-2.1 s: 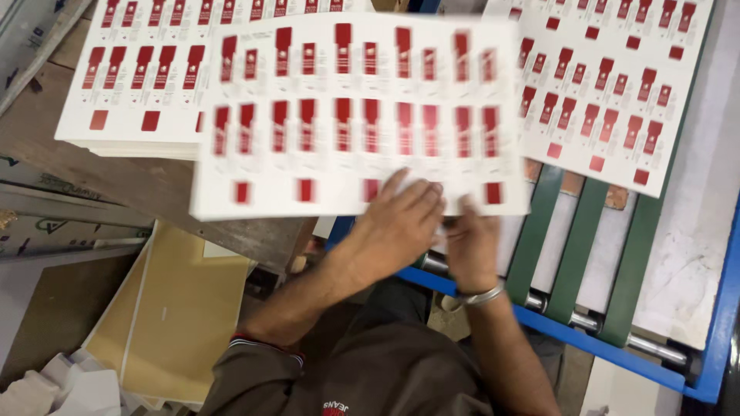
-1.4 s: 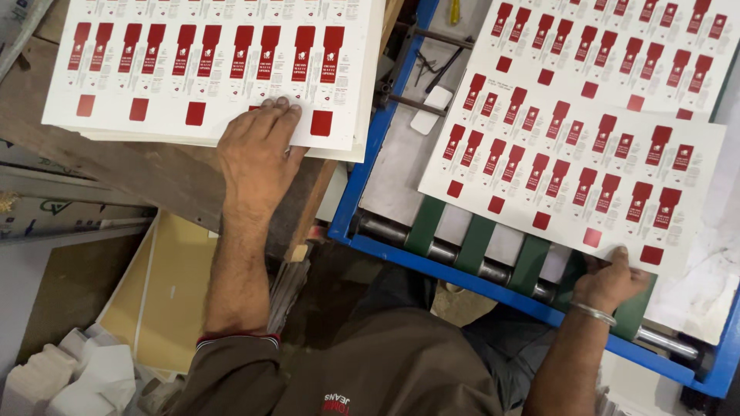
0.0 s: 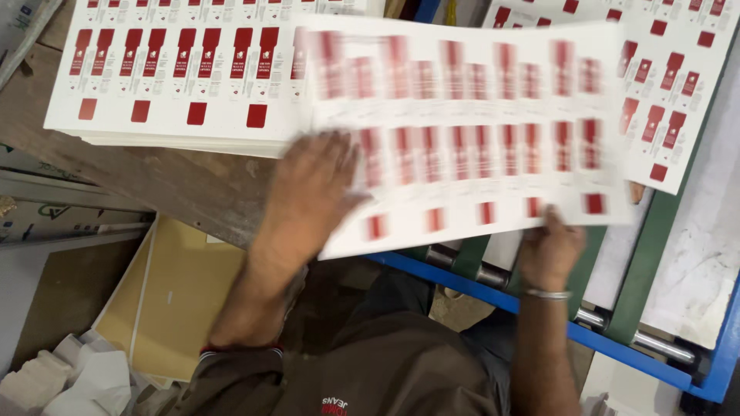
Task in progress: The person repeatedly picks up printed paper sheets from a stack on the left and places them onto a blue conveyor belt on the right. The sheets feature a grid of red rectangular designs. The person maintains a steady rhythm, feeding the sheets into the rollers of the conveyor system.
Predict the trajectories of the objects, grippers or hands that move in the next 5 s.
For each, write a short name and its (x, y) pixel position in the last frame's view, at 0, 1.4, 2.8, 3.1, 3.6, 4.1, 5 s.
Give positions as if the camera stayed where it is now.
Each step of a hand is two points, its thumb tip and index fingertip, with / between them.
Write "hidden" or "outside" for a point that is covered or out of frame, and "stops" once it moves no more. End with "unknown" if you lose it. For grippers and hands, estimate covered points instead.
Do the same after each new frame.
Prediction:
white sheet with red printed designs: (462, 133) (597, 35) (597, 35) (597, 35) (597, 35) hidden hidden
white sheet with red printed designs: (202, 40) (209, 48) (564, 173) (566, 155) (593, 44) stops
white sheet with red printed designs: hidden hidden (209, 48) (210, 49) (282, 68) (509, 130) (550, 166)
left hand: (371, 197)/(355, 147) (289, 153)/(287, 117) (295, 135)/(295, 114) (295, 137)/(295, 114) (369, 180)/(373, 148) (337, 151)/(308, 97) (295, 139)/(291, 107)
right hand: (556, 202)/(563, 186) (593, 227)/(580, 224) (616, 246)/(629, 232) (616, 233)/(609, 222) (499, 217)/(490, 198) (589, 216)/(612, 196) (626, 242)/(635, 226)

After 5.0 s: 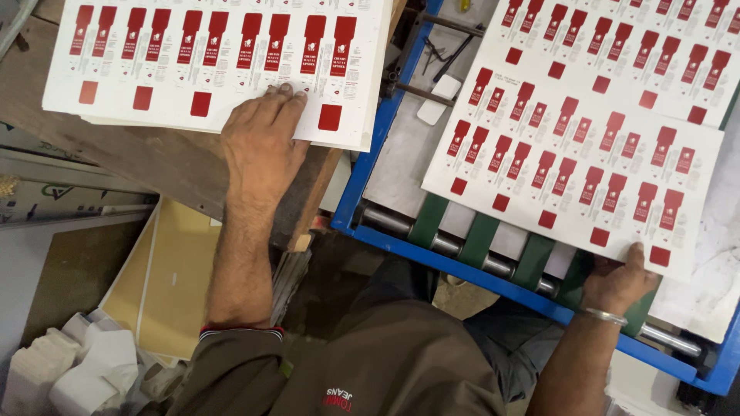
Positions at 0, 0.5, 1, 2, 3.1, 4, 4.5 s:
white sheet with red printed designs: (575, 168) (599, 126) (599, 126) (599, 126) (599, 126) hidden hidden
white sheet with red printed designs: (216, 35) (209, 37) (379, 98) (577, 172) (590, 105) (610, 38) outside
white sheet with red printed designs: hidden hidden (218, 31) (218, 31) (218, 31) outside outside
left hand: (302, 129)/(299, 95) (275, 122)/(272, 89) (436, 225)/(444, 185) (308, 122)/(301, 92) (310, 134)/(300, 92) (311, 127)/(304, 85) (304, 111)/(310, 73)
right hand: (640, 244)/(650, 227) (610, 248)/(603, 243) (479, 202)/(486, 172) (618, 251)/(631, 240) (622, 187)/(621, 184) (651, 120)/(652, 108) (565, 135)/(553, 120)

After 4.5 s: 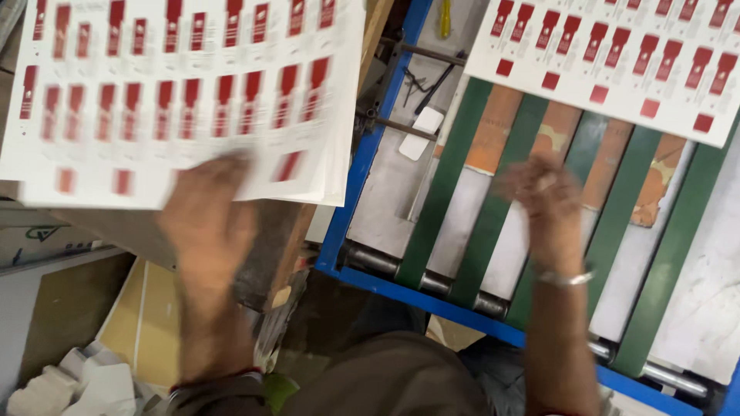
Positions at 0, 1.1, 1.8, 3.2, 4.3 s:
white sheet with red printed designs: (185, 92) (592, 98) (637, 64) (637, 64) hidden
white sheet with red printed designs: (21, 98) (177, 82) (349, 119) (576, 110) (626, 61)
white sheet with red printed designs: hidden hidden (86, 88) (173, 101) (588, 158)
left hand: (246, 191)/(248, 153) (275, 200)/(269, 164) (416, 269)/(411, 223) (275, 223)/(269, 183) (271, 193)/(274, 165)
right hand: (545, 183)/(533, 162) (655, 177)/(652, 162) (467, 211)/(476, 185) (638, 198)/(634, 198) (641, 234)/(656, 219)

